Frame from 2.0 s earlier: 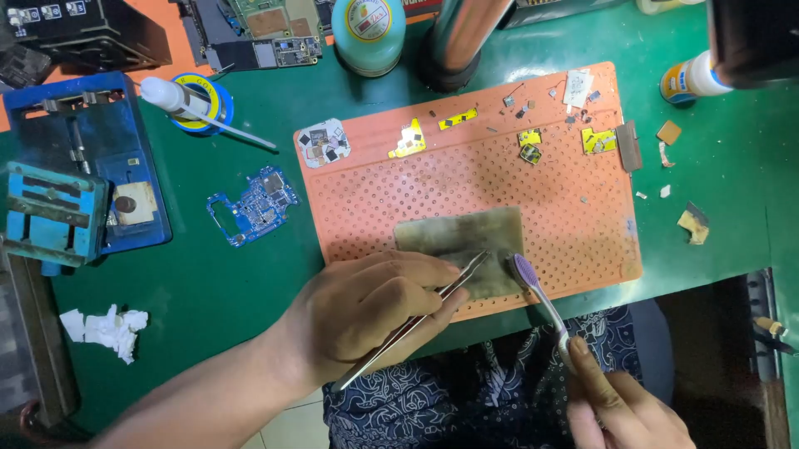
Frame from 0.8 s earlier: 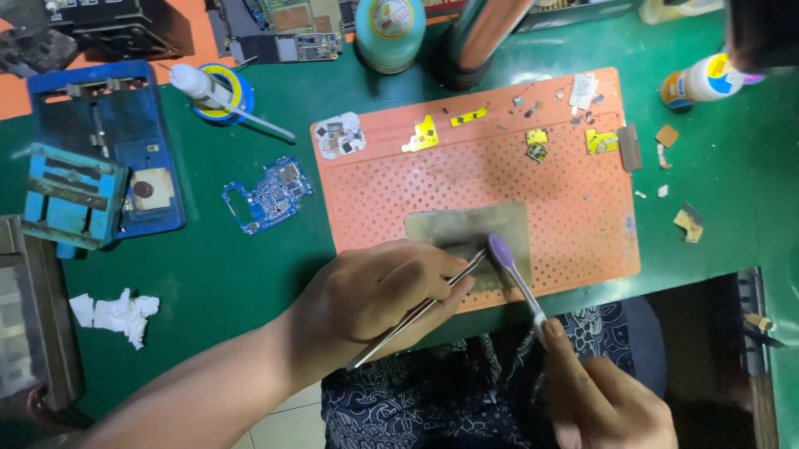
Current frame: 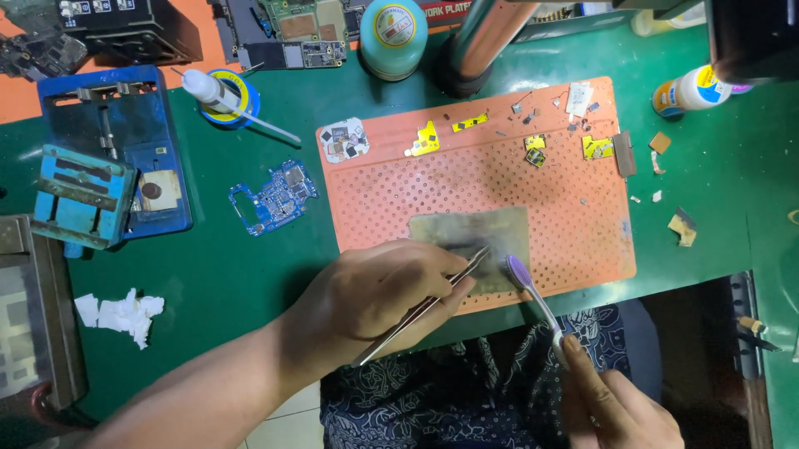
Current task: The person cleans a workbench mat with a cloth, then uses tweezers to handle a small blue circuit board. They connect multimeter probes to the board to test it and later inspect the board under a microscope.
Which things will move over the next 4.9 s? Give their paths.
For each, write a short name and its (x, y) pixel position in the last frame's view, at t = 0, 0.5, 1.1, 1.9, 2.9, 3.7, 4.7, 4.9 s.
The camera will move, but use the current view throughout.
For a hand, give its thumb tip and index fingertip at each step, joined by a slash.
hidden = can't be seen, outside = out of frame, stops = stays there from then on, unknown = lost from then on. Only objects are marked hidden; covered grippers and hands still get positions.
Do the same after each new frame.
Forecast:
purple and white toothbrush: (554, 327) (555, 324) (556, 322) (537, 320) hidden outside stops
metal tweezers: (422, 308) (425, 306) (425, 305) (417, 319) (576, 404) outside (600, 425) (609, 431)
crumpled white tissue: (130, 314) (130, 314) (130, 314) (130, 314) (130, 314) (160, 345) (484, 302) (509, 266)
left hand: (467, 290)/(438, 290) (472, 287)/(446, 287) (472, 288)/(443, 285) (464, 299)/(443, 300) (510, 387)/(545, 391) (152, 368)/(154, 353) (485, 327)/(497, 305) (500, 296)/(502, 289)
right hand: (572, 375)/(575, 334) (568, 376)/(572, 334) (568, 376)/(571, 333) (565, 367)/(552, 327) (620, 334)/(671, 241) outside/(529, 439) (574, 436)/(542, 398) (578, 439)/(546, 401)

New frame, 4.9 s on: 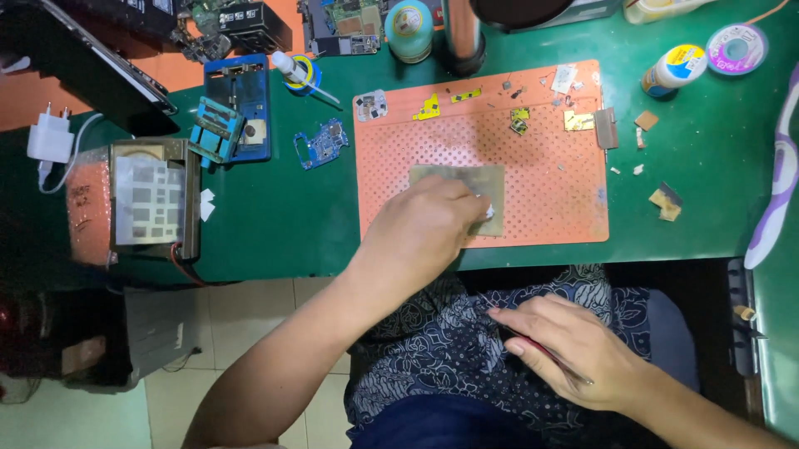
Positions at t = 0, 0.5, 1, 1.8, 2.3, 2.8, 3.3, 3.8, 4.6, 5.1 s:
metal tweezers: (539, 347) (534, 356) (533, 354) (566, 321) (544, 310) (659, 324) outside (756, 196) (540, 265) (534, 264)
crumpled white tissue: (487, 212) (466, 202) (448, 205) (264, 214) (253, 207) stops
folding magnifier loupe: hidden hidden hidden hidden hidden outside outside (427, 171) (345, 71) (354, 76)
left hand: (469, 228)/(470, 222) (457, 210)/(467, 197) (447, 204)/(451, 198) (263, 213)/(262, 201) (444, 266)/(441, 244) (344, 254)/(340, 263) (367, 263)/(363, 249) (453, 176)/(498, 155) (387, 126)/(400, 59) (387, 137)/(408, 69)
right hand: (512, 348)/(492, 315) (507, 354)/(488, 323) (505, 350)/(487, 320) (553, 331)/(549, 302) (508, 313)/(503, 286) (611, 307)/(582, 287) outside (551, 260)/(550, 207) (505, 266)/(503, 242) (507, 269)/(499, 244)

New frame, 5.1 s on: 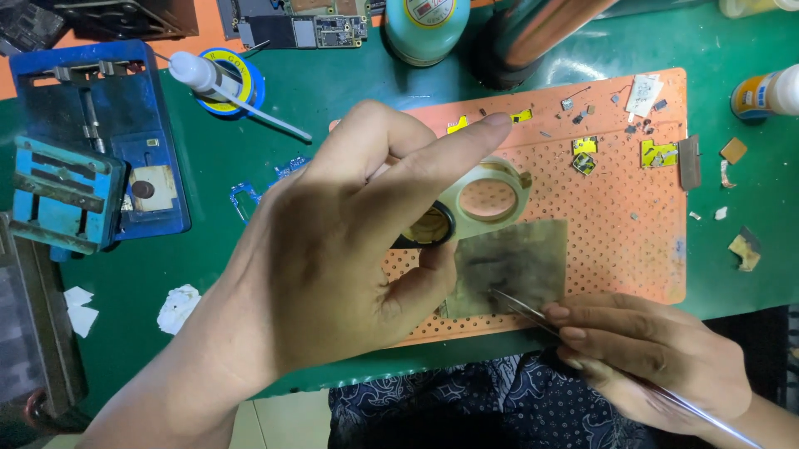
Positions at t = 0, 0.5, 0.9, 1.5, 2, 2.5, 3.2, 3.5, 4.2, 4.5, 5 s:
metal tweezers: (624, 368) (655, 367) (666, 351) (655, 345) (653, 340) (652, 338) (652, 302) (681, 319) (681, 362) (685, 353) (686, 339)
folding magnifier loupe: (457, 210) (515, 332) (511, 332) (502, 314) (506, 314) (509, 313) (515, 326) (528, 441) (183, 339) (159, 349) (116, 367)
white flux tube with long nozzle: (202, 76) (202, 76) (202, 76) (202, 76) (202, 76) (202, 76) (202, 76) (202, 76) (202, 76) (201, 75) (185, 100)
left hand: (430, 228)/(497, 136) (477, 341)/(507, 313) (489, 316)/(499, 323) (473, 296)/(483, 304) (484, 297)/(490, 302) (488, 294)/(485, 303) (502, 339)/(510, 313) (496, 447)/(543, 397) (214, 311)/(100, 286) (253, 121)/(165, 69) (230, 121)/(178, 102)
right hand: (582, 368)/(564, 331) (615, 359)/(602, 327) (601, 343)/(594, 321) (603, 338)/(597, 318) (602, 334)/(596, 313) (597, 330)/(597, 310) (622, 301)/(623, 281) (622, 303)/(626, 284) (621, 353)/(628, 346) (633, 352)/(629, 333) (634, 337)/(627, 319)

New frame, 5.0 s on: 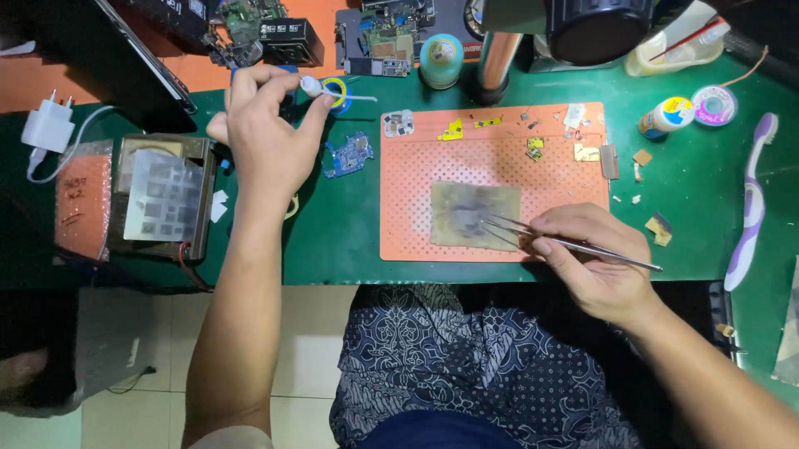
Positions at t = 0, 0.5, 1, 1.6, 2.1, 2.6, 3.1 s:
metal tweezers: (571, 243) (563, 249) (560, 250) (570, 227) (519, 153) (510, 149) (594, 234)
white flux tube with long nozzle: (313, 87) (307, 49) (296, 65) (318, 76) (327, 85) stops
left hand: (332, 99)/(311, 86) (327, 59)/(310, 56) (318, 70)/(300, 67) (327, 84)/(316, 77) (331, 97)/(293, 49) (325, 92)/(290, 34) (400, 123)/(400, 112)
right hand: (540, 241)/(537, 232) (528, 245)/(530, 234) (527, 244)/(527, 234) (544, 215)/(547, 211) (485, 144)/(490, 139) (476, 143)/(479, 135) (561, 218)/(566, 205)

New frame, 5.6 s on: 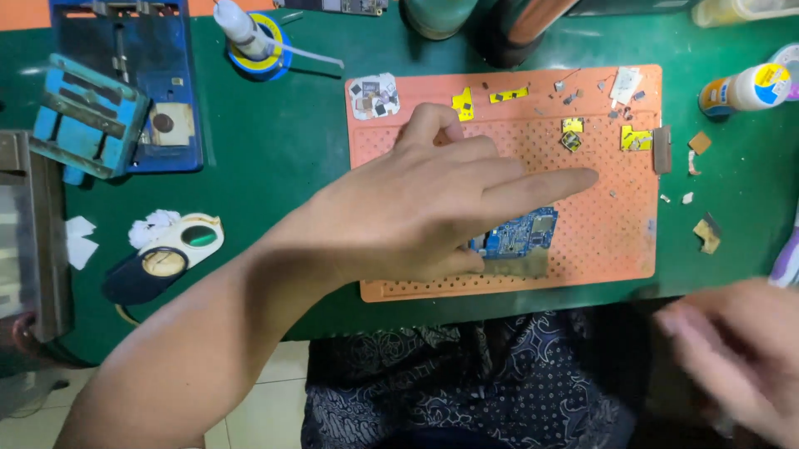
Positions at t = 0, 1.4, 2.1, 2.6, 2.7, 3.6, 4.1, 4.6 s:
metal reballing stencil: (12, 243) (17, 201) outside outside outside stops
left hand: (458, 219)/(581, 176) outside outside outside outside outside unknown
right hand: (618, 365)/(627, 352) (538, 311)/(563, 311) (538, 302)/(557, 301) (539, 300)/(557, 300) (539, 303)/(554, 299) (446, 424)/(451, 371) outside outside

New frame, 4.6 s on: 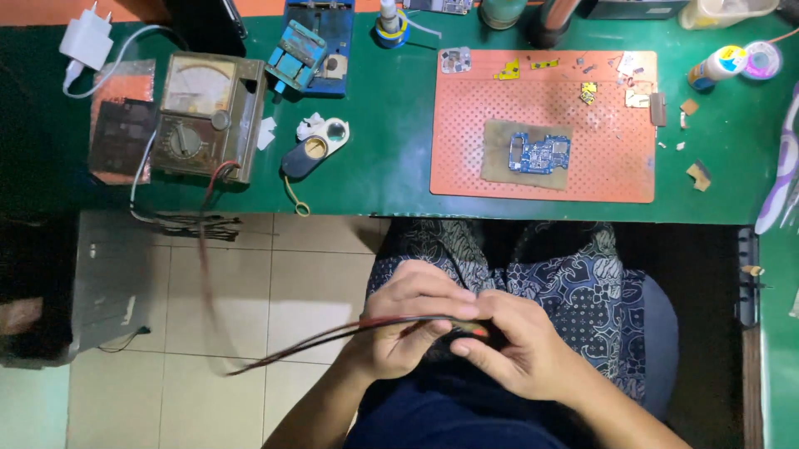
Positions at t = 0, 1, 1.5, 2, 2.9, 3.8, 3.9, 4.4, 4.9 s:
multimeter probe with red lead: (462, 328) (360, 344) (450, 250) (511, 267) (473, 125) (479, 143) stops
multimeter probe with black lead: (481, 332) (742, 202) (688, 270) (582, 316) (628, 196) (593, 192) (595, 193) (590, 190) (593, 205)
left hand: (439, 330)/(468, 307) (425, 351)/(400, 361) (465, 272)/(480, 254) (493, 393)/(495, 316) (511, 138)/(517, 119) (498, 149)/(502, 131) (500, 148)/(506, 129) (503, 143)/(497, 122) (501, 138)/(497, 120)
right hand: (459, 341)/(458, 325) (747, 216)/(770, 140) (725, 285)/(661, 242) (545, 277)/(555, 256) (602, 198)/(609, 171) (560, 192)/(559, 167) (562, 196)/(559, 169) (565, 189)/(559, 166) (559, 201)/(551, 175)

